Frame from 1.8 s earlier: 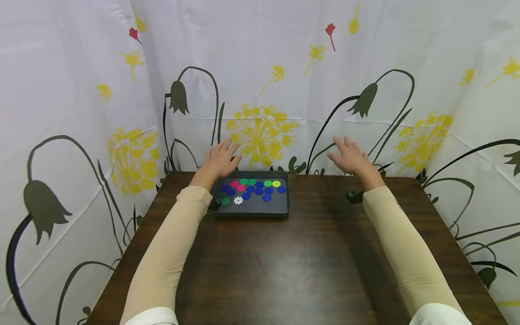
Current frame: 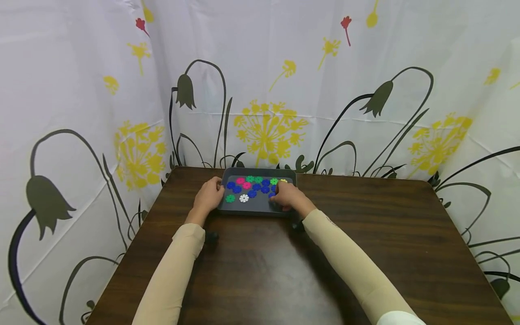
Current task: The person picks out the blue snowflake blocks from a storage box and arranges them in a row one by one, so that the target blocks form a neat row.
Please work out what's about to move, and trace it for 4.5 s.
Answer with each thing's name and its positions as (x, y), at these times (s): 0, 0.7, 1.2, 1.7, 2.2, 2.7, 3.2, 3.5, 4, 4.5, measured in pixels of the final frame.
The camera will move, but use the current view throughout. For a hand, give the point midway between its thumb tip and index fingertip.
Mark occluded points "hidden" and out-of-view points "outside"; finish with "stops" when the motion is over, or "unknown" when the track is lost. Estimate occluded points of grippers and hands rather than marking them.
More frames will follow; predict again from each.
blue snowflake block: (272, 197) (273, 196) (273, 197) (273, 196) (275, 195) (286, 193) (301, 191) (308, 194) (308, 198) (307, 200)
right hand: (263, 197) (263, 196) (264, 196) (264, 191) (266, 190) (278, 189) (294, 187) (300, 190) (301, 195) (301, 188)

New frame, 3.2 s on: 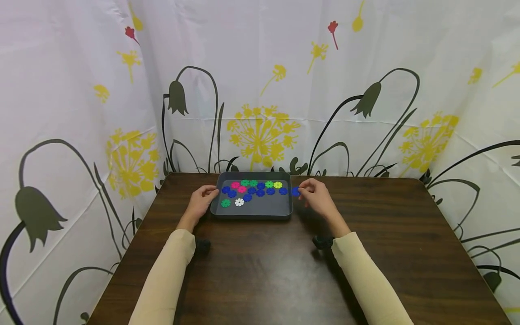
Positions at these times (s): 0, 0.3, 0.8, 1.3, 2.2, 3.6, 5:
blue snowflake block: (295, 192) (302, 195) (303, 200) (302, 201) hidden hidden hidden
right hand: (289, 189) (295, 192) (295, 196) (296, 190) (271, 193) (273, 191) (271, 195)

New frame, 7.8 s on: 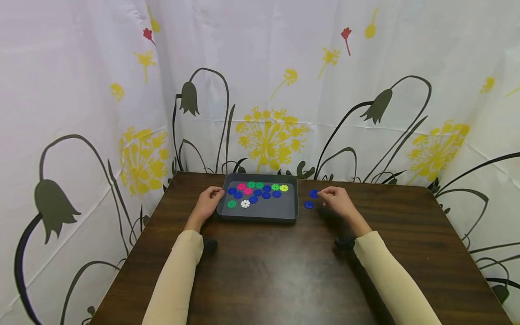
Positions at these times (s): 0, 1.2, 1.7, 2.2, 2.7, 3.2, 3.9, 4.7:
blue snowflake block: (314, 194) (317, 204) stops
right hand: (307, 195) (311, 203) (311, 200) (306, 189) (278, 185) (267, 195) stops

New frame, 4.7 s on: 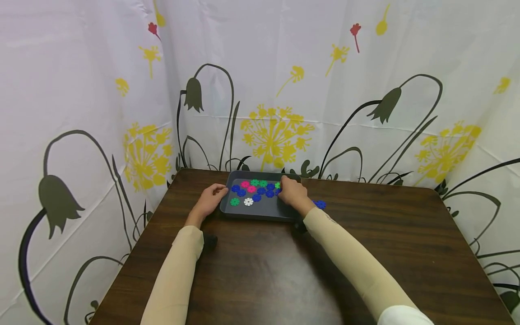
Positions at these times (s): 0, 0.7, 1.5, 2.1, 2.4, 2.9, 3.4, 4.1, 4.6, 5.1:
blue snowflake block: (278, 192) (277, 193) (278, 193) (284, 192) (289, 191) (298, 187) (312, 185) (329, 191) (333, 201) (331, 203)
right hand: (271, 191) (271, 189) (272, 190) (276, 191) (282, 190) (291, 186) (305, 185) (323, 190) (325, 200) (324, 200)

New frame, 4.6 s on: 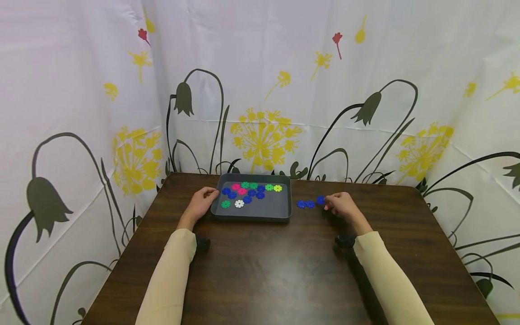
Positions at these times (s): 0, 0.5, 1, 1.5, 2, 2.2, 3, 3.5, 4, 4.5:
right hand: (314, 200) (313, 200) (312, 201) (314, 200) (306, 195) (298, 190) (261, 190) (254, 197) stops

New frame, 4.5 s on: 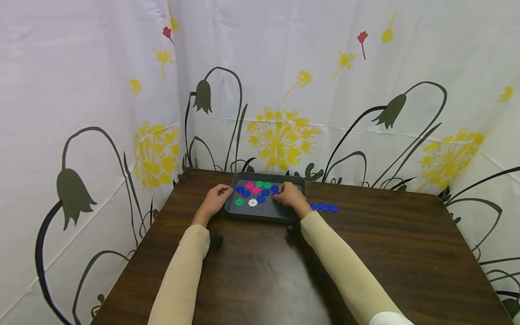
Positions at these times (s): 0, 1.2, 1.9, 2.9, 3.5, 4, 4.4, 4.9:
blue snowflake block: (274, 197) (275, 197) (276, 198) (299, 195) (314, 192) (328, 192) (338, 194) (344, 204)
right hand: (266, 196) (269, 195) (268, 195) (292, 193) (306, 191) (321, 191) (332, 194) (337, 203)

